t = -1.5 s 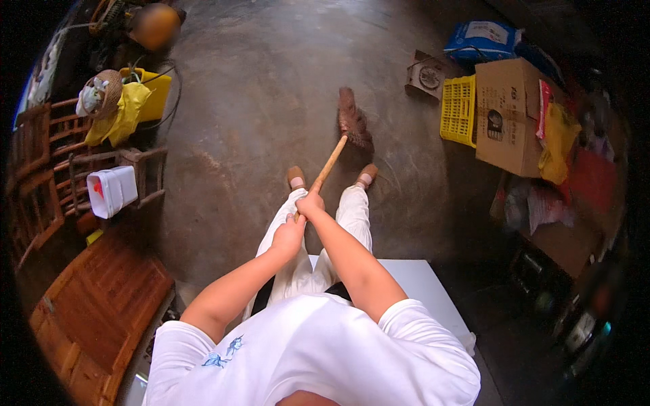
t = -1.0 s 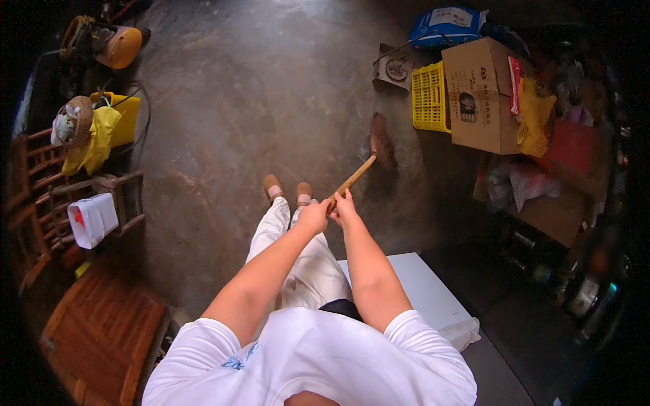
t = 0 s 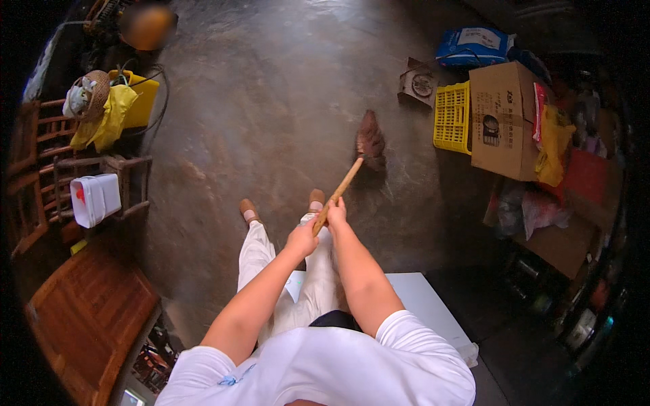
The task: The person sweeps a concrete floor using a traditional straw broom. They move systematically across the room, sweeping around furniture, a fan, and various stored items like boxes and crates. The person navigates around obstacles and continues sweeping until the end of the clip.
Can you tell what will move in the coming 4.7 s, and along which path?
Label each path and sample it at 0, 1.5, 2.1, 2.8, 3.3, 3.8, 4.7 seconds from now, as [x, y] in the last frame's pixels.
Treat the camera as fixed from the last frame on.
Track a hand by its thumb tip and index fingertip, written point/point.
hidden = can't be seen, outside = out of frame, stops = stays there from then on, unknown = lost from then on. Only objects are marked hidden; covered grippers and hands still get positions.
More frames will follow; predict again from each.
straw broom with wooden handle: [354, 168] [319, 209] [331, 280] [316, 291] [292, 274] [345, 277] [320, 238]
left hand: [316, 240]/[316, 218] [264, 269]/[270, 248] [287, 305]/[293, 291] [264, 320]/[272, 307] [233, 305]/[245, 297] [286, 301]/[302, 294] [264, 286]/[272, 269]
right hand: [331, 200]/[338, 196] [274, 225]/[290, 222] [303, 282]/[310, 283] [282, 291]/[288, 291] [252, 278]/[269, 279] [312, 276]/[324, 275] [293, 248]/[308, 246]

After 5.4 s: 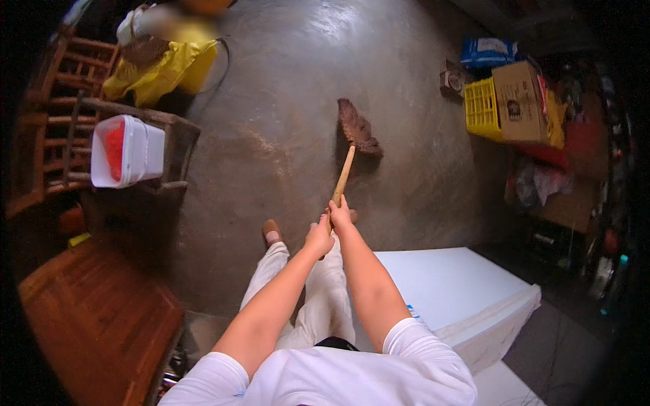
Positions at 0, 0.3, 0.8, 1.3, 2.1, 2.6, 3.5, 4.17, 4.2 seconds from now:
straw broom with wooden handle: [348, 159] [304, 182] [306, 186] [241, 263] [207, 308] [235, 304] [160, 287] [147, 308] [150, 308]
left hand: [326, 236]/[324, 215] [279, 270]/[278, 248] [309, 266]/[304, 255] [272, 323]/[265, 315] [241, 352]/[240, 348] [247, 341]/[255, 337] [197, 332]/[190, 324] [166, 326]/[169, 320] [169, 324]/[170, 316]
right hand: [330, 202]/[341, 194] [288, 230]/[302, 217] [307, 222]/[307, 216] [260, 282]/[261, 274] [239, 325]/[239, 311] [256, 316]/[253, 311] [189, 308]/[188, 296] [170, 340]/[170, 331] [171, 341]/[172, 331]

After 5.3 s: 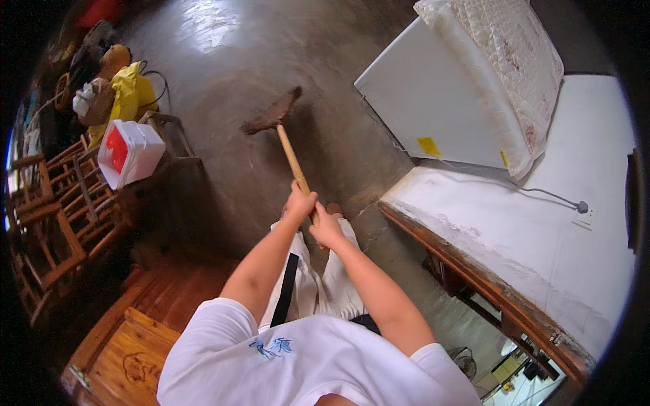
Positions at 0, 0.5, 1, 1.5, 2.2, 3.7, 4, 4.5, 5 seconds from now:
straw broom with wooden handle: [287, 148] [308, 175] [316, 174] [360, 221] [363, 244] [356, 272] [385, 299] [355, 306] [398, 319]
left hand: [312, 194]/[293, 180] [329, 222]/[309, 205] [327, 210]/[314, 195] [356, 257]/[363, 242] [366, 282]/[367, 271] [360, 293]/[362, 286] [385, 321]/[386, 317] [352, 325]/[355, 318] [392, 334]/[391, 331]
right hand: [311, 226]/[317, 202] [330, 254]/[333, 234] [328, 247]/[332, 230] [371, 294]/[374, 277] [375, 304]/[379, 291] [374, 321]/[373, 307] [396, 348]/[395, 337] [362, 348]/[363, 338] [401, 356]/[401, 347]

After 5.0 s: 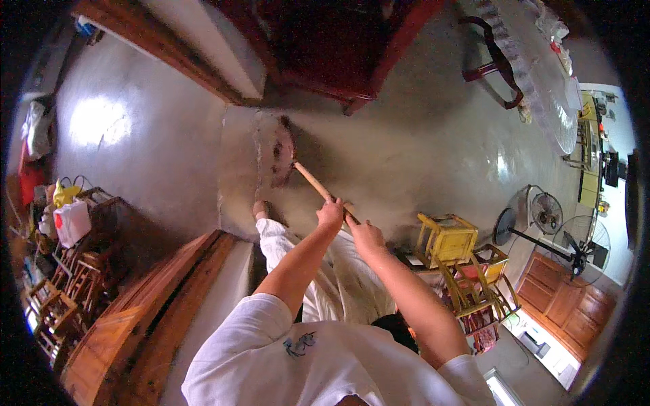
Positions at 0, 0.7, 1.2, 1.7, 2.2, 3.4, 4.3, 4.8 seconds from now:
straw broom with wooden handle: [309, 177] [374, 195] [304, 221] [391, 209] [423, 201] [506, 174] [521, 229] [508, 239]
left hand: [339, 208]/[336, 205] [380, 239]/[383, 230] [322, 252]/[322, 242] [394, 240]/[395, 232] [420, 225]/[418, 217] [489, 195]/[490, 191] [509, 224]/[505, 222] [518, 216]/[515, 217]
right hand: [359, 230]/[349, 215] [395, 269]/[395, 248] [343, 279]/[334, 260] [420, 264]/[414, 248] [445, 245]/[443, 234] [505, 211]/[509, 203] [523, 232]/[520, 235] [511, 216]/[507, 216]

